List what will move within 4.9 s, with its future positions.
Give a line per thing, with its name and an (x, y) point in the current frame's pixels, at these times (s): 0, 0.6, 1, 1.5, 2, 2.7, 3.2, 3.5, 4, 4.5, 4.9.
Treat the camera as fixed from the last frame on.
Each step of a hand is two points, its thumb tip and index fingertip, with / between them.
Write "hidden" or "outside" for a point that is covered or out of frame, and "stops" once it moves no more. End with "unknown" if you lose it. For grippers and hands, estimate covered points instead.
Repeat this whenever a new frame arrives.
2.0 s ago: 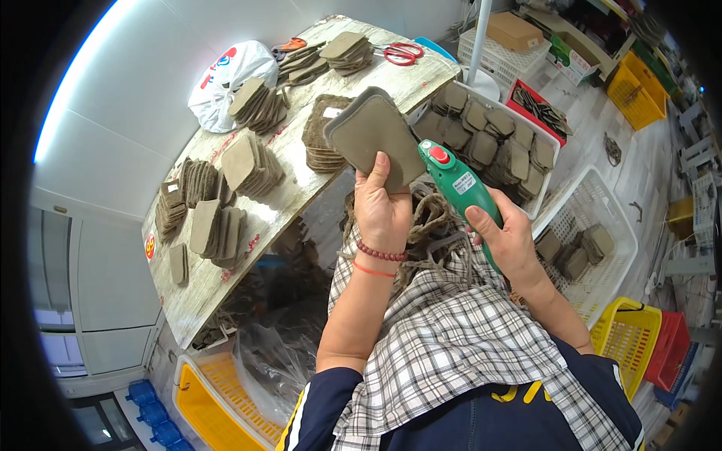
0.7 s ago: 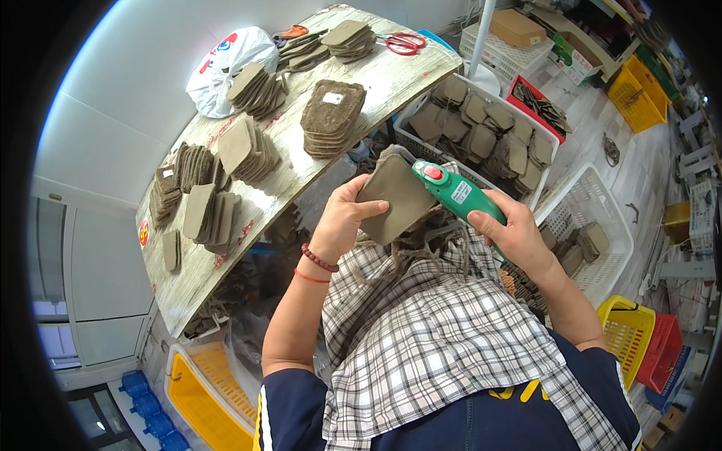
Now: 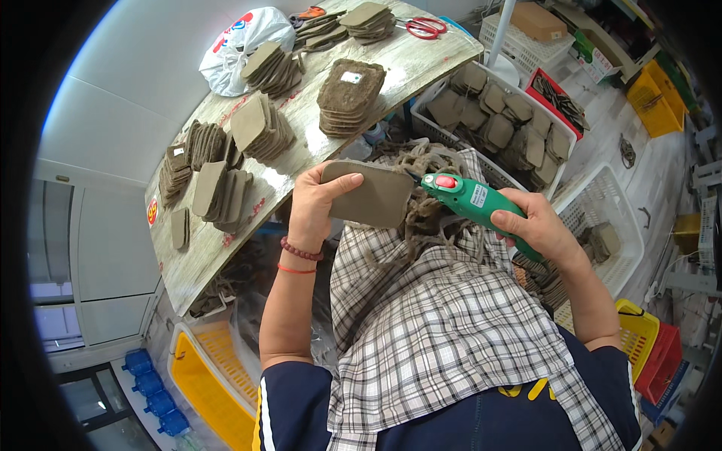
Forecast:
green electric fabric cutter: (479, 203) (464, 206) (445, 191) (460, 199) (449, 198) (492, 175) (501, 182) (507, 180) (515, 180) (494, 186) (495, 184)
olive fabric pad: (368, 194) (387, 213) (396, 225) (350, 175) (361, 183) (271, 186) (266, 193) stops
leaning stack of olive fabric pads: (221, 195) (221, 195) (221, 195) (221, 195) (221, 195) (221, 195) (218, 190) (201, 208) (188, 209) (188, 215) (188, 215)
left hand: (359, 177)/(357, 171) (385, 200)/(382, 190) (388, 205)/(389, 195) (329, 179)/(323, 172) (341, 184)/(334, 177) (264, 194)/(244, 196) (237, 202)/(208, 174) (216, 222)/(192, 196) (212, 215)/(193, 202) (369, 103)/(342, 83) (349, 107)/(343, 87)
right hand: (494, 215)/(486, 214) (475, 226)/(470, 212) (463, 201)/(456, 196) (470, 215)/(466, 207) (458, 215)/(456, 202) (499, 183)/(495, 184) (507, 186)/(503, 192) (514, 185)/(510, 191) (517, 186)/(514, 190) (500, 199)/(500, 195) (498, 198)/(498, 191)

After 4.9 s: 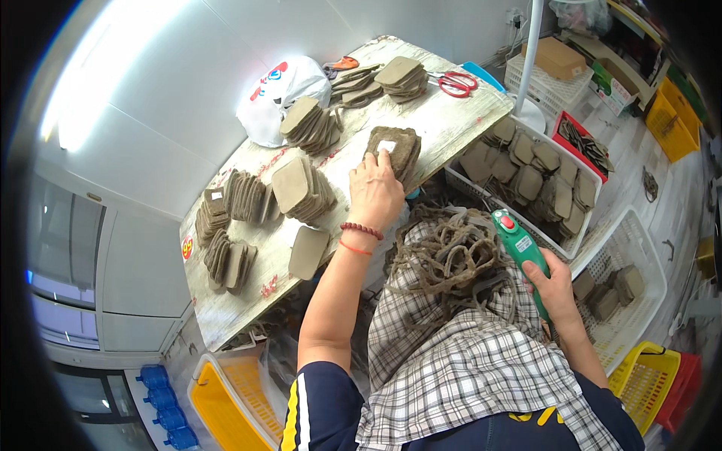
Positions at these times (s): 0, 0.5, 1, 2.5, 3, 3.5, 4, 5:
green electric fabric cutter: (522, 249) (500, 231) (504, 232) (520, 250) (516, 255) (507, 265) (494, 270) (481, 256)
olive fabric pad: (393, 150) (353, 148) (411, 157) (445, 230) (438, 253) (411, 258) (421, 273) (304, 246)
left hand: (389, 173)/(383, 153) (360, 165)/(354, 152) (418, 176)/(415, 162) (433, 242)/(430, 211) (426, 255)/(423, 232) (402, 240)/(404, 233) (419, 256)/(419, 248) (296, 250)/(281, 245)
right hand: (525, 263)/(525, 254) (503, 250)/(504, 234) (506, 251)/(507, 233) (525, 272)/(527, 254) (526, 267)/(519, 263) (518, 280)/(514, 273) (503, 290)/(503, 269) (491, 267)/(488, 261)

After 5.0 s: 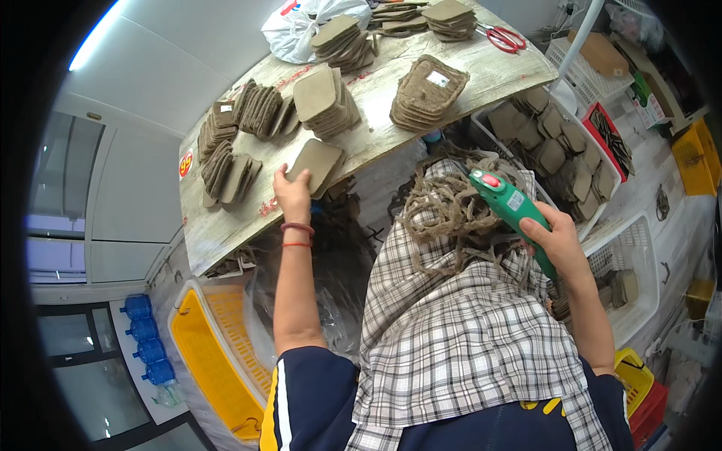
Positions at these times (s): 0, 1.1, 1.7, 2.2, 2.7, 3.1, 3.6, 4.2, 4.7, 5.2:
green electric fabric cutter: (513, 207) (549, 212) (539, 191) (550, 193) (566, 189) (567, 219) (550, 219) (545, 227) (543, 229) (535, 234)
olive fabric pad: (315, 165) (289, 169) stops
olive fabric pad: (432, 86) (433, 71) (442, 91) (476, 107) (502, 149) (491, 165) (498, 190) (464, 195) (465, 201) (473, 209)
left hand: (304, 168)/(288, 161) (414, 89)/(417, 71) (431, 103)/(432, 90) (468, 124)/(466, 110) (492, 163)/(494, 146) (468, 171)/(468, 147) (476, 196)/(479, 173) (443, 192)/(442, 172) (444, 192)/(445, 175) (452, 194)/(450, 186)
right hand: (523, 221)/(518, 216) (553, 226)/(548, 222) (543, 212)/(538, 202) (554, 214)/(547, 202) (572, 208)/(563, 199) (573, 244)/(571, 224) (554, 242)/(557, 223) (555, 243)/(545, 240) (552, 247)/(543, 239) (543, 259)/(543, 235)

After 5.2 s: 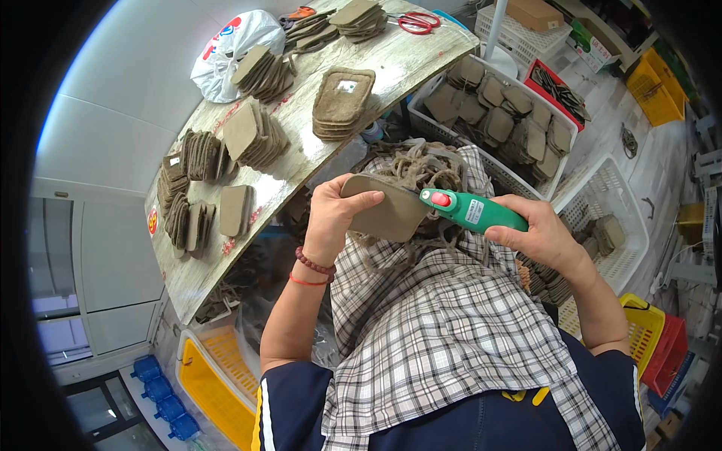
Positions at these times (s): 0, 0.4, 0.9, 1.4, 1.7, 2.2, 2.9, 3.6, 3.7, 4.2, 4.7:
green electric fabric cutter: (475, 212) (460, 208) (481, 203) (481, 205) (469, 205) (458, 174) (444, 206) (487, 185) (489, 184) (487, 188) (475, 174)
olive fabric pad: (385, 209) (404, 225) (363, 201) (364, 204) (372, 207) (353, 191) (349, 190) (229, 212) stops
olive fabric pad: (344, 96) (344, 96) (344, 96) (344, 96) (344, 96) (344, 96) (344, 96) (344, 96) (344, 96) (343, 86) (290, 93)
left hand: (380, 195)/(377, 187) (401, 214)/(401, 203) (354, 187)/(355, 181) (357, 190)/(356, 183) (366, 192)/(363, 186) (337, 188)/(337, 176) (326, 192)/(328, 176) (229, 207)/(201, 205) (266, 176)/(245, 165) (349, 107)/(335, 88) (295, 110)/(282, 97)
right hand: (488, 236)/(487, 209) (475, 229)/(472, 211) (494, 225)/(493, 203) (493, 227)/(491, 205) (486, 228)/(483, 204) (463, 196)/(462, 183) (452, 227)/(454, 207) (493, 196)/(491, 188) (493, 197)/(492, 188) (492, 202)/(491, 195) (480, 192)/(479, 178)

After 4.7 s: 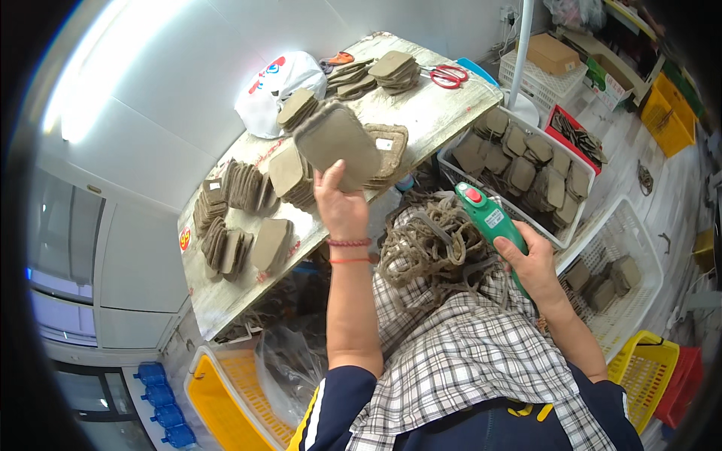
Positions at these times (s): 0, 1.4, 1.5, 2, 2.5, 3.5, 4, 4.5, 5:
green electric fabric cutter: (494, 224) (521, 225) (526, 233) (509, 248) (504, 246) (486, 261) (487, 248) (475, 260) (478, 237)
olive fabric pad: (337, 145) (442, 202) (442, 208) (443, 236) (424, 246) (425, 270) (404, 245) (416, 263) (316, 240)
left hand: (340, 160)/(328, 146) (445, 215)/(440, 191) (439, 217)/(437, 192) (439, 245)/(444, 216) (415, 242)/(413, 224) (426, 262)/(429, 230) (397, 237)/(394, 214) (411, 248)/(412, 238) (300, 238)/(296, 232)
right hand: (498, 240)/(498, 228) (529, 243)/(524, 232) (533, 250)/(529, 238) (515, 270)/(520, 245) (513, 258)/(510, 257) (497, 279)/(495, 258) (495, 267)/(495, 251) (484, 282)/(485, 260) (485, 253)/(482, 241)

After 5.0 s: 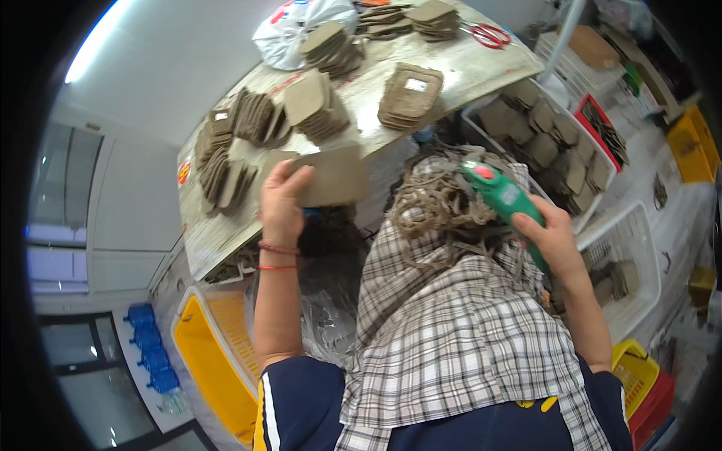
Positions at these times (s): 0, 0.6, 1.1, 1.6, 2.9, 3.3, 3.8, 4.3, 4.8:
green electric fabric cutter: (507, 200) (529, 209) (535, 212) (520, 179) (558, 184) (544, 201) (537, 201) (524, 217) (491, 211)
olive fabric pad: (326, 177) (272, 180) stops
olive fabric pad: (412, 92) (412, 92) (409, 85) (416, 82) (470, 136) (467, 163) (451, 187) (433, 195) (432, 225)
left hand: (308, 173)/(305, 166) (348, 140)/(337, 129) (400, 106)/(396, 83) (409, 97)/(400, 84) (458, 150)/(458, 129) (451, 170)/(452, 147) (436, 183)/(434, 165) (429, 177)/(425, 168) (433, 211)/(434, 196)
right hand: (513, 217)/(509, 204) (533, 223)/(530, 217) (537, 224)/(535, 220) (524, 199)/(524, 187) (564, 202)/(556, 192) (549, 227)/(555, 203) (546, 217)/(538, 213) (534, 234)/(530, 225) (501, 228)/(498, 217)

